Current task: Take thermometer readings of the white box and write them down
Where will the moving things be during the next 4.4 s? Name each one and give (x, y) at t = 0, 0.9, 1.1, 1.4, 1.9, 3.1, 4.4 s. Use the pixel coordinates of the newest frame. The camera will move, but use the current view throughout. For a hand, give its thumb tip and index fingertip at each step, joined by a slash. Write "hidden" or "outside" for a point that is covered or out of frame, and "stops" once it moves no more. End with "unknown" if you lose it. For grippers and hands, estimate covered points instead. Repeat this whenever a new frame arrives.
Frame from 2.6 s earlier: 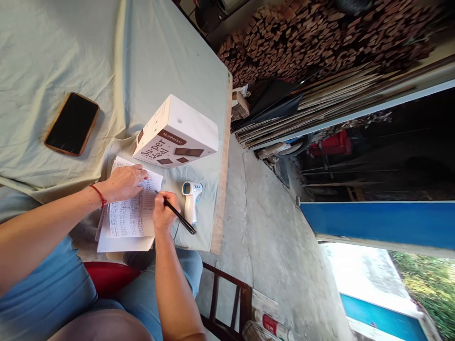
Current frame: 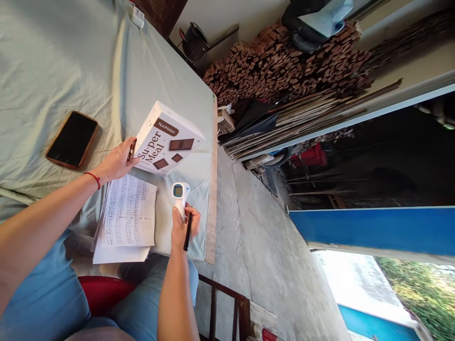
white infrared thermometer: (181, 199) (184, 207) stops
black pen: (188, 230) (172, 222) (168, 219) (167, 219) (167, 219) (171, 220) (171, 221)
left hand: (138, 161)/(139, 143) (138, 198)/(139, 194) stops
right hand: (175, 207)/(184, 210) (150, 207)/(149, 209) (149, 205)/(147, 207) (149, 205)/(146, 206) (149, 206)/(146, 207) (153, 206)/(149, 208) (155, 206)/(152, 208)

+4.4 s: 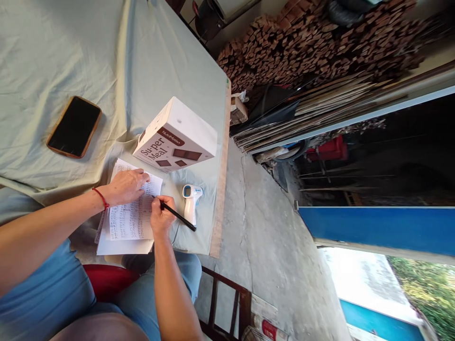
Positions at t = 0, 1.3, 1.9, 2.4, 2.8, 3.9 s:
white Super Meal box: (176, 136) (168, 134) (169, 136) (168, 126) (172, 126) (172, 126)
white infrared thermometer: (191, 201) (172, 177) (169, 179) (183, 189) (187, 196) (187, 197)
black pen: (176, 214) (188, 217) (180, 219) (187, 218) (197, 237) (172, 216)
left hand: (141, 189)/(145, 184) (147, 150)/(143, 143) (146, 152)/(147, 139) (140, 151)/(138, 127) (137, 167)/(134, 166) (141, 191)/(141, 184)
right hand: (159, 199)/(156, 201) (173, 188)/(176, 194) (169, 189)/(173, 196) (177, 199)/(186, 204) (193, 206)/(191, 199) (154, 201)/(151, 202)

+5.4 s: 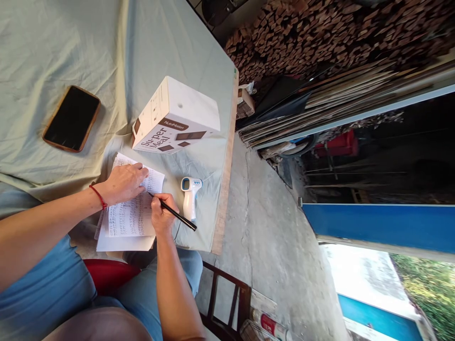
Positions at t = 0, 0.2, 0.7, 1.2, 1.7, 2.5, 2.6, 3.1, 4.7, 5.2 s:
white infrared thermometer: (190, 194) (190, 194) (190, 194) (190, 194) (190, 194) (190, 194) (190, 194) (190, 194) (195, 190) (178, 170)
black pen: (174, 212) (175, 213) (176, 213) (175, 212) (177, 213) (176, 213) (177, 213) (176, 212) (208, 223) (192, 211)
left hand: (142, 186)/(142, 178) (142, 186)/(142, 178) (142, 186)/(142, 178) (142, 186)/(143, 179) (141, 186)/(143, 179) (141, 186)/(142, 179) (142, 186)/(142, 180) (142, 186)/(142, 179) (144, 144)/(142, 121) (147, 141)/(144, 140)
right hand: (156, 197)/(152, 199) (158, 198)/(153, 199) (159, 198)/(155, 199) (159, 198)/(154, 199) (160, 198)/(156, 199) (159, 198)/(155, 199) (160, 198)/(155, 200) (159, 198)/(155, 200) (192, 199)/(199, 202) (179, 182)/(181, 187)

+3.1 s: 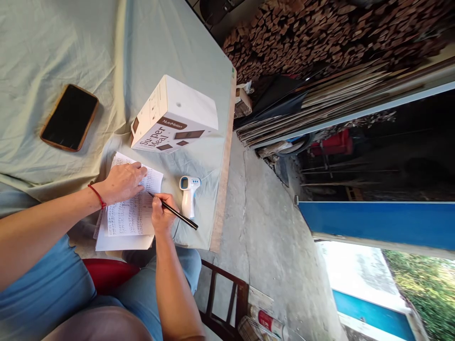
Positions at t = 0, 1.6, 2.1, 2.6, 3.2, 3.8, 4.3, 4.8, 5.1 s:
white infrared thermometer: (188, 192) (194, 189) (177, 170) (172, 168) (184, 184) (187, 196) stops
black pen: (175, 211) (206, 222) (191, 210) (181, 210) (188, 218) (185, 217) (174, 213) (179, 212) (175, 211)
left hand: (141, 186)/(141, 178) (143, 144)/(141, 121) (146, 140)/(143, 140) (146, 141)/(145, 136) (140, 140)/(138, 112) (140, 181)/(137, 170) (139, 186)/(137, 173) stops
right hand: (158, 198)/(154, 199) (191, 198)/(197, 201) (178, 181)/(180, 186) (170, 182)/(176, 191) (176, 197)/(186, 202) (165, 198)/(162, 196) (157, 196)/(155, 199) stops

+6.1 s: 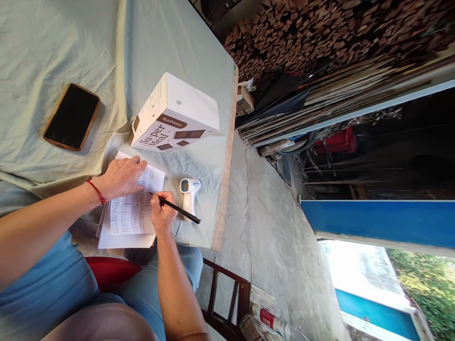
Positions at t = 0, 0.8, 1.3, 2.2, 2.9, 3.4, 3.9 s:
white infrared thermometer: (189, 194) (189, 194) (189, 194) (189, 194) (187, 192) (176, 171) (174, 170)
black pen: (176, 208) (179, 210) (178, 209) (179, 209) (199, 219) (198, 208) (196, 204)
left hand: (141, 186)/(139, 172) (141, 186)/(139, 172) (141, 186)/(139, 172) (141, 184)/(139, 172) (142, 144)/(142, 121) unknown
right hand: (156, 195)/(154, 198) (157, 195)/(156, 199) (158, 195)/(156, 198) (161, 196)/(159, 199) (184, 199)/(193, 203) (176, 179)/(179, 181) (173, 177)/(178, 179)

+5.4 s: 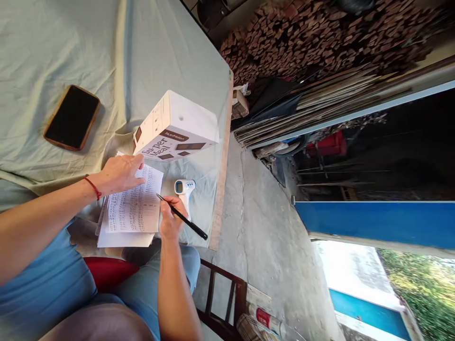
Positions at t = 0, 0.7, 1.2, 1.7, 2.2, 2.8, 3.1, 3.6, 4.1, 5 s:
white infrared thermometer: (184, 194) (184, 194) (184, 194) (184, 194) (184, 194) (184, 194) (184, 194) (184, 194) (183, 194) (175, 173)
black pen: (183, 218) (174, 210) (174, 210) (175, 210) (175, 210) (177, 211) (179, 211) (177, 211) (187, 216) (193, 210)
left hand: (141, 179)/(138, 170) (139, 189)/(140, 177) (138, 189)/(139, 176) (138, 189)/(140, 176) (139, 189)/(140, 176) (139, 189)/(140, 176) (139, 189)/(139, 176) (139, 189)/(140, 176) (137, 157)/(137, 126) (143, 145)/(138, 129)
right hand: (162, 201)/(162, 200) (153, 196)/(150, 198) (153, 197)/(150, 199) (154, 197)/(151, 200) (155, 198)/(152, 200) (156, 197)/(153, 200) (158, 198)/(156, 201) (158, 197)/(156, 200) (176, 203)/(186, 204) (175, 182)/(178, 187)

